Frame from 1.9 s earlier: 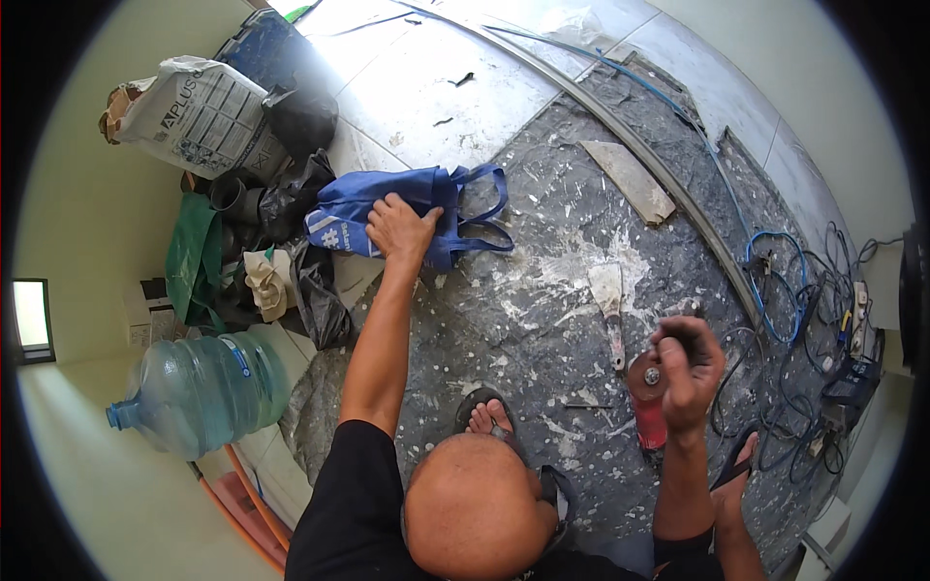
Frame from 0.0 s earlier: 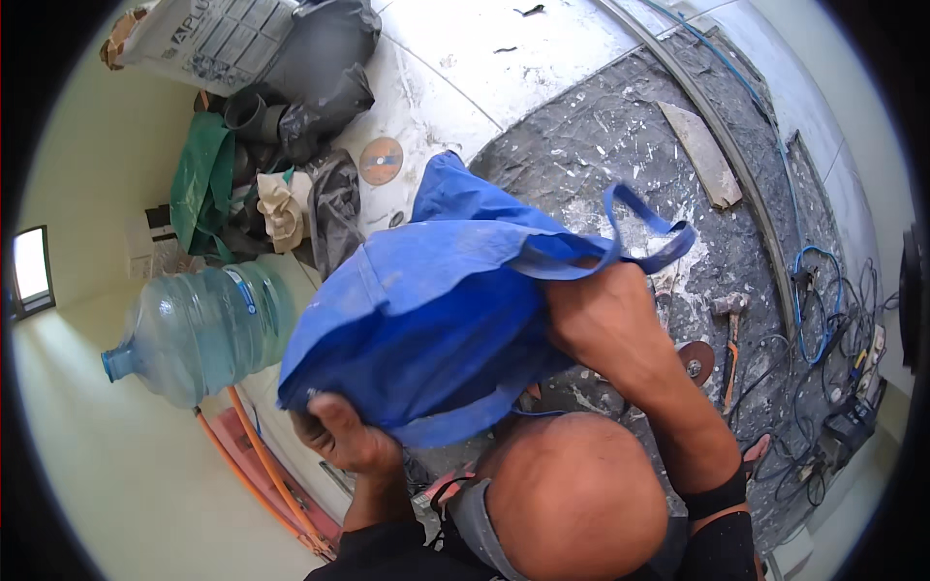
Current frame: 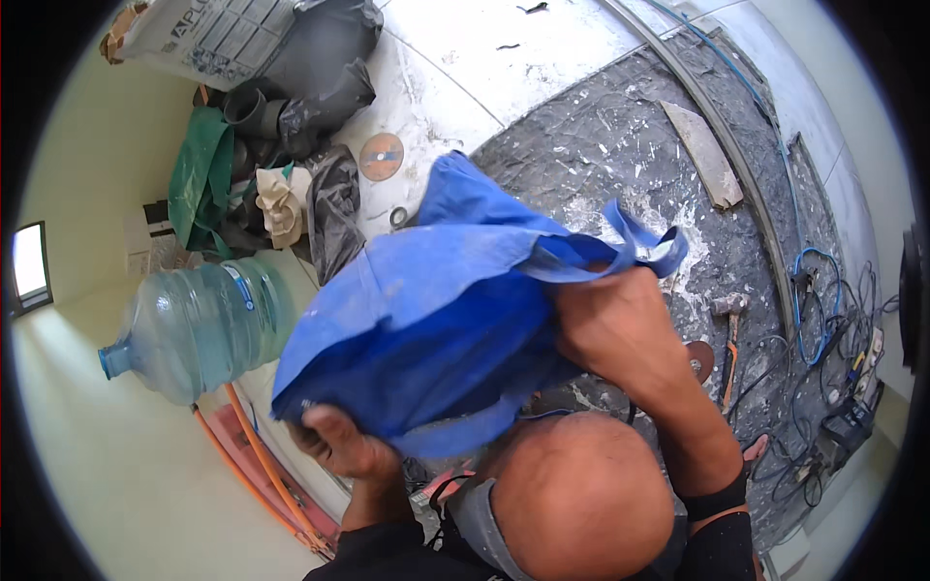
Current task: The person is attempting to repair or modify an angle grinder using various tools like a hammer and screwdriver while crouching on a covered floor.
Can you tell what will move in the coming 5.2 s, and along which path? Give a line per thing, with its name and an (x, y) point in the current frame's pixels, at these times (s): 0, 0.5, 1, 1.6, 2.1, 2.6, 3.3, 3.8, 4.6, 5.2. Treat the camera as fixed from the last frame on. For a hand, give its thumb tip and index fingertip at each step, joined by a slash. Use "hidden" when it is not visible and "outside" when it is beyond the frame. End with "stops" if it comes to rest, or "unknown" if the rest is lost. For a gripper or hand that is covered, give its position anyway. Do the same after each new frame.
blue fabric tote bag: (429, 317) (454, 336) (458, 342) (440, 357) (439, 350) (437, 362) (434, 340) (431, 341) (468, 307) (491, 275)
orange cutting disc: (381, 155) (381, 155) (381, 155) (381, 155) (381, 155) (381, 155) (381, 155) (381, 155) (381, 155) (344, 173)
left hand: (309, 411)/(304, 372) (371, 487)/(349, 443) (381, 461)/(365, 432) (359, 456)/(355, 429) (374, 442)/(366, 416) (347, 457)/(350, 442) (313, 473)/(307, 430) (318, 426)/(326, 403) (382, 185)/(365, 174) (332, 173)/(326, 171)
right hand: (569, 297)/(568, 289) (476, 298)/(455, 255) (505, 299)/(488, 255) (489, 324)/(471, 284) (463, 305)/(455, 266) (545, 308)/(506, 279) (544, 323)/(519, 281) (556, 290)/(538, 241) (494, 321)/(481, 273) (502, 275)/(492, 232)

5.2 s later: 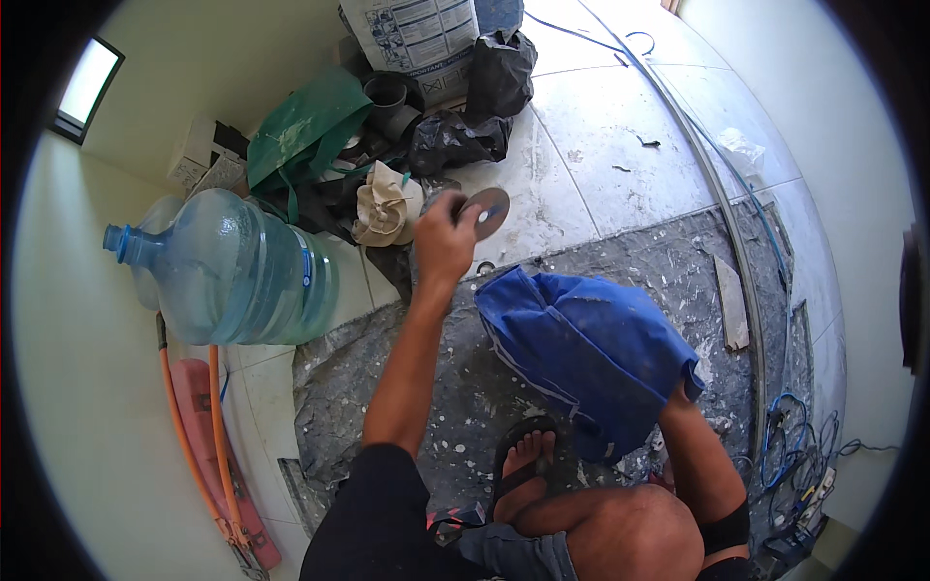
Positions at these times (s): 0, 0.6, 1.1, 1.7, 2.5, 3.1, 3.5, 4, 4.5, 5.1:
blue fabric tote bag: (589, 349) (549, 304) (565, 311) (552, 318) (600, 331) stops
orange cutting disc: (484, 214) (547, 344) hidden hidden hidden hidden hidden hidden hidden hidden
beige cap: (387, 205) (387, 205) (387, 205) (387, 205) (438, 218) (381, 252) stops
dusty gray plastic bag: (407, 261) (407, 261) (407, 261) (407, 261) (499, 258) (481, 252) (467, 261) (479, 309) (476, 308) (483, 312)
left hand: (476, 207)/(466, 203) (553, 352)/(546, 345) (539, 323)/(525, 308) (442, 263)/(417, 251) (452, 236)/(412, 223) (452, 298)/(426, 291) (391, 292)/(394, 297) (423, 378)/(398, 339) (435, 365)/(407, 329) (453, 195)/(438, 185)
right hand: (590, 351)/(589, 316) (534, 293)/(520, 265) (556, 282)/(541, 261) (609, 378)/(612, 344) (526, 272)/(543, 251) (556, 240)/(543, 227) (583, 257)/(560, 230) (563, 308)/(565, 238) (485, 346)/(467, 340) (509, 383)/(486, 368)

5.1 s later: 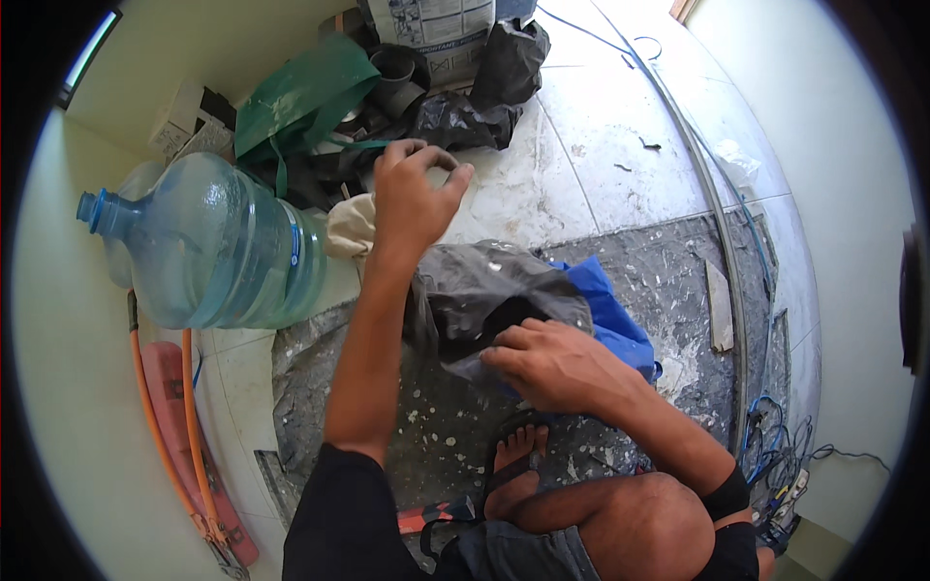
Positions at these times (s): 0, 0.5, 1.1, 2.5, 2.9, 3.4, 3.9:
dusty gray plastic bag: (491, 302) (524, 298) stops
crumpled black plastic bag: (468, 123) (468, 127) (471, 145) stops
filled black plastic bag: (511, 62) (511, 62) (511, 62) (552, 197) (572, 184) (554, 207) (561, 217)
left hand: (468, 177)/(452, 165) (443, 120)/(434, 105) (505, 98)/(497, 71) (545, 217)/(541, 209) (551, 223)/(577, 163) (541, 227)/(540, 187) (550, 248)/(553, 192)
right hand: (519, 376)/(495, 360) (641, 372)/(638, 355) (627, 286)/(635, 265) (617, 299)/(628, 272) (623, 281)/(633, 256) (580, 245)/(579, 246) (594, 250)/(596, 252)

